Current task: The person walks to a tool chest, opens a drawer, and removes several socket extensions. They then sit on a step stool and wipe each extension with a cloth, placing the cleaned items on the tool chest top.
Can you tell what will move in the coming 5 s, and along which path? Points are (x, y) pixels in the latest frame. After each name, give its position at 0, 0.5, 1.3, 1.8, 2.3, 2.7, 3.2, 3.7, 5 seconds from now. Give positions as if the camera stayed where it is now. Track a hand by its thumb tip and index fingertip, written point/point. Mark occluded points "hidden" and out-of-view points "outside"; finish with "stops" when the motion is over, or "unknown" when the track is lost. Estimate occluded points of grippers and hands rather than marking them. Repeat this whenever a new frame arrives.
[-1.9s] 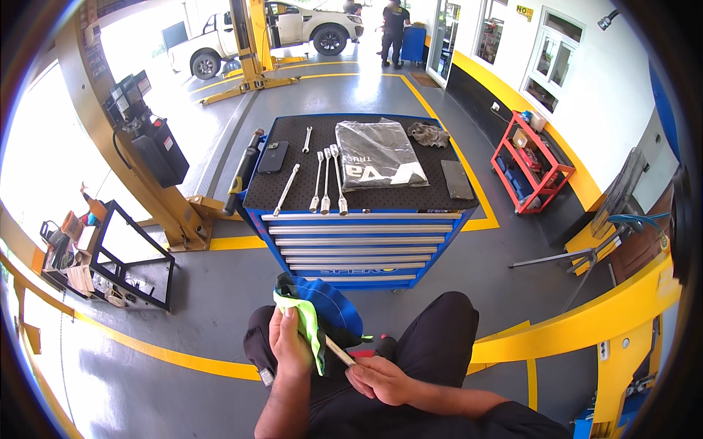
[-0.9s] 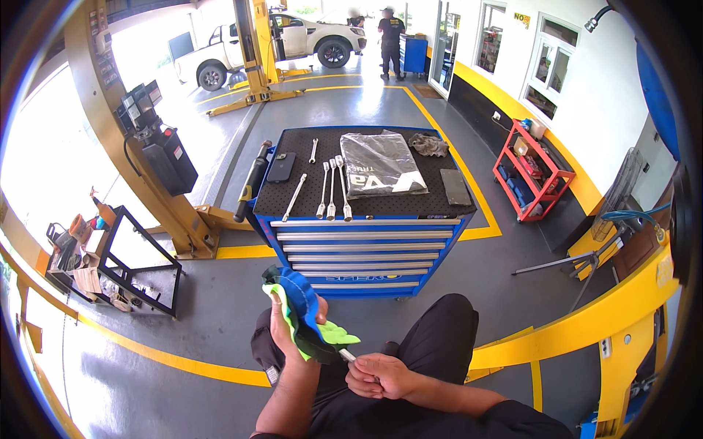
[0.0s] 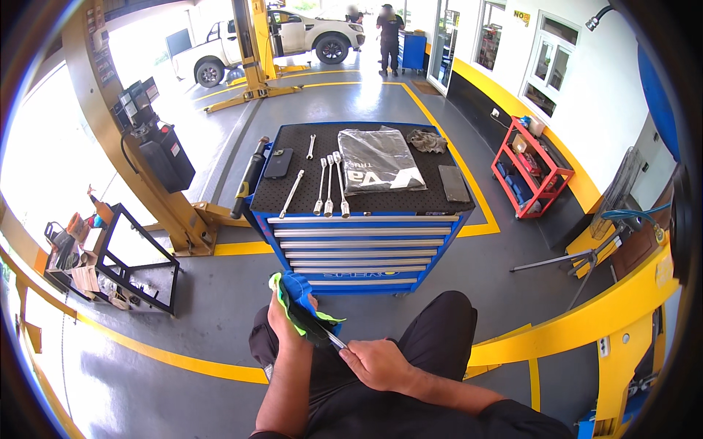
green and blue cloth: (303, 308) (309, 308) (343, 316) (336, 318) (374, 343) (377, 347) (375, 353) (368, 349) (380, 342)
chrome double-ended socket wrench: (330, 335) (329, 327) (327, 306) (323, 304) (355, 318) (383, 328) stops
left hand: (274, 286)/(293, 283) (282, 287)/(298, 282) (320, 297)/(332, 293) (317, 293)/(329, 291) (369, 317)/(376, 321) (379, 332)/(374, 339) (377, 340)/(373, 344) (372, 334)/(372, 339) (367, 319)/(381, 317)
right hand: (343, 353)/(353, 359) (342, 348)/(352, 352) (357, 327)/(367, 316) (387, 321)/(383, 306) (371, 311)/(364, 305) (400, 295)/(394, 283) (403, 295)/(400, 288) (408, 293)/(401, 282) (395, 303)/(395, 293)

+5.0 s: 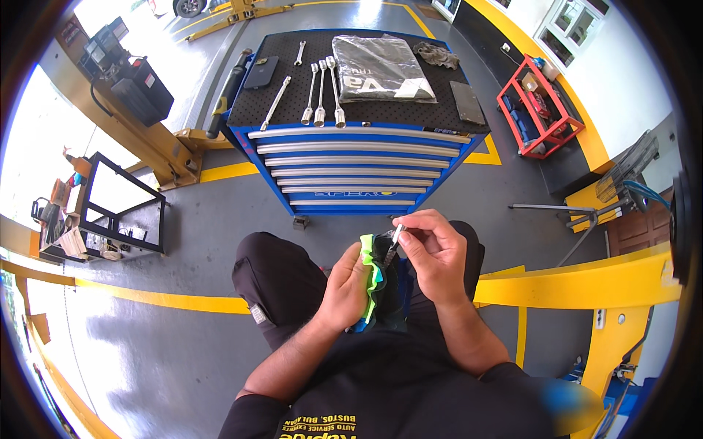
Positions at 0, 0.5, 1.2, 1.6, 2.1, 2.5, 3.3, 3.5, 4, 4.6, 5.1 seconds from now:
green and blue cloth: (381, 281) (377, 298) (323, 247) (381, 297) (377, 310) (384, 286) (374, 311) (371, 278) (370, 319) (381, 298) (362, 268)
chrome double-ended socket wrench: (388, 259) (395, 259) (374, 277) (397, 247) (407, 246) (384, 262) (407, 256) (400, 241) (410, 253) (412, 251) (398, 237)
left hand: (366, 253)/(383, 250) (363, 277)/(364, 288) (297, 239)/(303, 219) (377, 278)/(378, 277) (378, 290)/(380, 293) (382, 259)/(389, 260) (378, 297)/(374, 298) (367, 275)/(360, 271) (375, 286)/(399, 284) (388, 281)/(385, 282) (362, 262)/(350, 254)
right hand: (403, 235)/(403, 222) (419, 228)/(418, 214) (398, 247)/(396, 237) (418, 220)/(417, 206) (441, 206)/(436, 190) (398, 240)/(391, 226) (448, 213)/(442, 200) (442, 212)/(439, 201) (438, 214)/(436, 201) (449, 210)/(448, 198) (451, 206)/(452, 202)

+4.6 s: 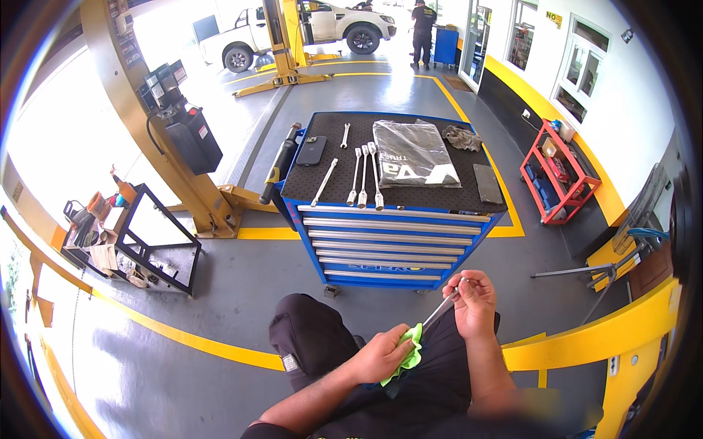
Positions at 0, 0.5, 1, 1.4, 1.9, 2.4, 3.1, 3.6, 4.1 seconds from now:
green and blue cloth: (404, 356) (391, 329) (384, 342) (375, 344) (388, 365) (369, 316) (324, 192) (324, 191) (341, 198)
chrome double-ended socket wrench: (434, 316) (423, 305) (422, 305) (411, 312) (419, 318) (379, 276) (332, 173) stops
left hand: (412, 341)/(410, 343) (391, 324)/(382, 316) (377, 323)/(387, 308) (356, 321)/(373, 307) (396, 356)/(405, 344) (372, 305)/(367, 301) (327, 187)/(321, 183) (331, 180)/(323, 178) (353, 188)/(340, 184)
right hand: (466, 282)/(466, 272) (470, 279)/(471, 275) (462, 281)/(461, 276) (468, 283)/(468, 278) (444, 279)/(445, 271) (435, 271)/(433, 255) (407, 312)/(408, 300) (404, 312)/(404, 301) (403, 316)/(402, 305)

